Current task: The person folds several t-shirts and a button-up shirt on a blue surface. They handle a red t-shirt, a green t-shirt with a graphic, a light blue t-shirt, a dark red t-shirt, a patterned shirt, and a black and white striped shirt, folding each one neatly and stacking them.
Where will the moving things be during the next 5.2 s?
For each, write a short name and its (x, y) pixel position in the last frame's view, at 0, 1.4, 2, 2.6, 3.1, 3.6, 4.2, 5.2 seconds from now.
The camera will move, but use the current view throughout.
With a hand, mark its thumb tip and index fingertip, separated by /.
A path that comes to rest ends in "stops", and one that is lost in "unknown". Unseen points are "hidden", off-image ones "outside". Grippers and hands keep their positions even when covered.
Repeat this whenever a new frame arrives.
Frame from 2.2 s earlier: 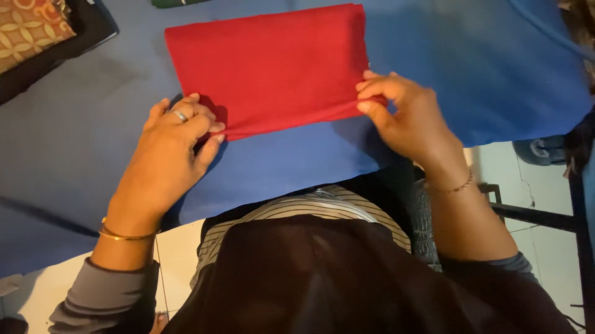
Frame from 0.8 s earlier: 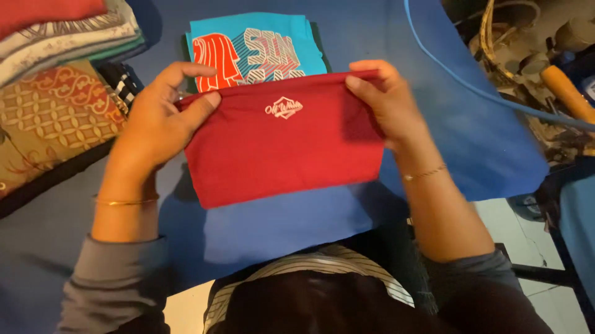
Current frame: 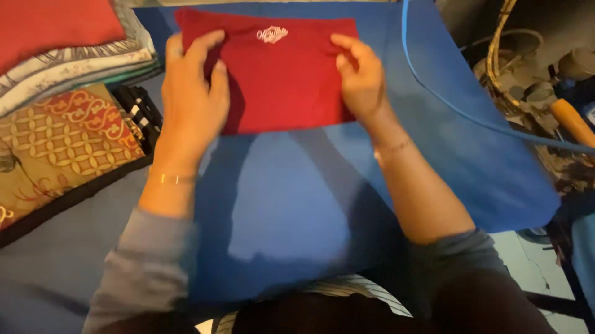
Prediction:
dark red t-shirt with white logo: (277, 74) (266, 75) (268, 83) stops
tan and red batik patterned shirt: (54, 148) (54, 148) (54, 148) (40, 154) (305, 157) (309, 163) (294, 177) (284, 123)
left hand: (216, 68)/(220, 36) (253, 111)/(260, 80) (234, 131)/(221, 84) (66, 168)/(65, 160) (310, 200)/(314, 184) (291, 188)/(288, 158) (293, 206)/(244, 137) (257, 126)/(243, 127)
right hand: (343, 58)/(335, 39) (287, 113)/(281, 76) (288, 129)/(288, 84) (291, 180)/(288, 150) (336, 158)/(346, 122) (319, 137)/(326, 112) (328, 187)/(335, 177) (294, 100)/(299, 94)

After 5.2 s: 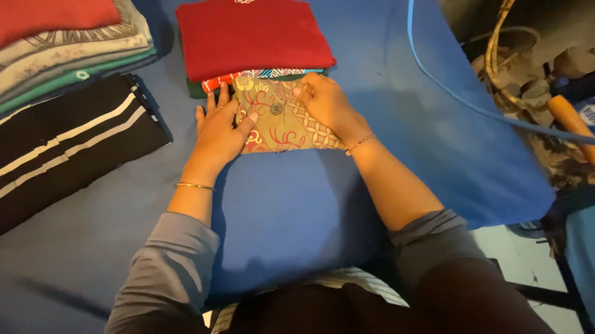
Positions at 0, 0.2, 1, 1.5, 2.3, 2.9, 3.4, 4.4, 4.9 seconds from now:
tan and red batik patterned shirt: (286, 115) (290, 128) (304, 168) (306, 166) (309, 170) (308, 165) (303, 166) (309, 172) (310, 173)
left hand: (259, 117)/(245, 119) (256, 145)/(252, 111) (264, 167)/(270, 141) (257, 171)/(273, 157) (295, 141)/(304, 127) (302, 144)/(288, 112) (261, 116)/(262, 105) (243, 183)/(221, 208) (274, 209)/(273, 201)
right hand: (297, 91)/(301, 86) (320, 116)/(328, 112) (348, 147)/(351, 141) (353, 167)/(347, 157) (322, 138)/(318, 118) (306, 109)/(302, 81) (312, 103)/(316, 111) (342, 130)/(352, 140) (339, 198)/(341, 192)

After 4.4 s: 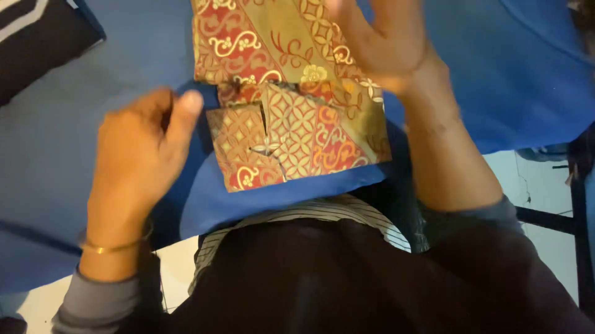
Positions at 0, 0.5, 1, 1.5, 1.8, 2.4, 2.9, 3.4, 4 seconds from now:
tan and red batik patterned shirt: (290, 83) (293, 86) (294, 83) (294, 71) (293, 26) (273, 6) (279, 8) outside (282, 25)
left hand: (199, 98)/(176, 132) (248, 134)/(245, 123) (256, 197)/(274, 153) (228, 113)/(233, 115) (182, 1)/outside outside outside (226, 11)/outside outside
right hand: (336, 16)/(352, 35) (329, 119)/(333, 112) (317, 125)/(308, 113) (435, 107)/(406, 65) outside/(389, 5) outside outside outside outside

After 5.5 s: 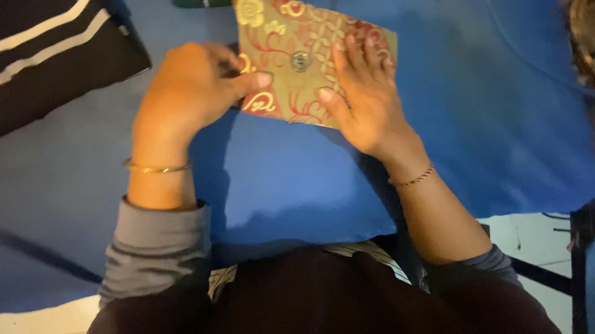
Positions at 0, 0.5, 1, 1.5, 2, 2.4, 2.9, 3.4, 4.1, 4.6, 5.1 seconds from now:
tan and red batik patterned shirt: (316, 67) (314, 63) (311, 66) (321, 68) (347, 33) (339, 68) (331, 76) outside outside outside outside
left hand: (266, 74)/(243, 83) (257, 75)/(248, 56) (247, 35)/outside (267, 37)/(238, 46) (268, 40)/outside (270, 77)/(282, 54) (291, 71)/(292, 42) outside outside outside outside
right hand: (326, 93)/(339, 46) (322, 87)/(331, 34) (282, 73)/(278, 29) (379, 33)/(400, 46) (426, 53)/(469, 2) (401, 89)/(410, 76) (389, 67)/(382, 41) outside outside outside outside

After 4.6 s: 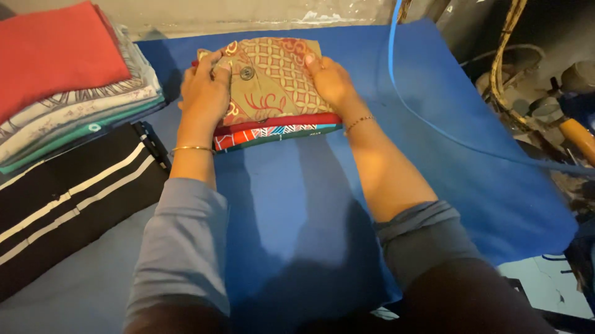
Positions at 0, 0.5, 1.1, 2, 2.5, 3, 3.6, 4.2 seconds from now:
tan and red batik patterned shirt: (268, 82) (265, 82) (273, 98) (273, 98) (273, 98) (273, 98) hidden hidden
black shirt with white stripes: (73, 202) (73, 202) (73, 202) (259, 242) (309, 195) (311, 197) (324, 207) (316, 241)
left hand: (222, 62)/(221, 52) (258, 77)/(249, 58) (157, 202)/(100, 139) (314, 253)/(314, 221) (272, 202)/(261, 174) (272, 202)/(248, 164) (270, 201)/(237, 160) (216, 302)/(273, 276)
right hand: (310, 51)/(311, 67) (279, 73)/(279, 58) (315, 161)/(310, 136) (320, 198)/(322, 158) (367, 161)/(380, 135) (348, 154)/(350, 146) (375, 158)/(377, 152) (405, 241)/(398, 230)

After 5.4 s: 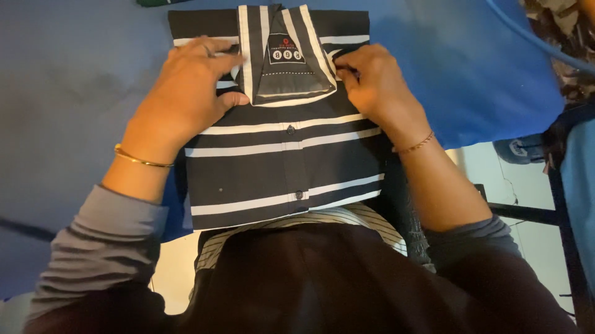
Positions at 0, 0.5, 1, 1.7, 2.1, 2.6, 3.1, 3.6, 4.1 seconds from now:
black shirt with white stripes: (282, 116) (285, 120) (283, 120) (285, 121) (285, 120) (286, 119) (287, 120) (277, 97) (265, 65)
left hand: (243, 103)/(243, 64) (274, 63)/(270, 30) (297, 98)/(292, 58) (296, 100)/(293, 58) (296, 102)/(292, 60) (298, 99)/(294, 60) (298, 99)/(294, 60) (273, 71)/(282, 55) outside
right hand: (344, 74)/(338, 60) (341, 85)/(333, 87) (312, 32)/outside (314, 73)/(328, 33) (309, 95)/(313, 57) (338, 205)/(319, 154) (347, 197)/(319, 159) (355, 75)/(345, 74) (332, 23)/(336, 26)

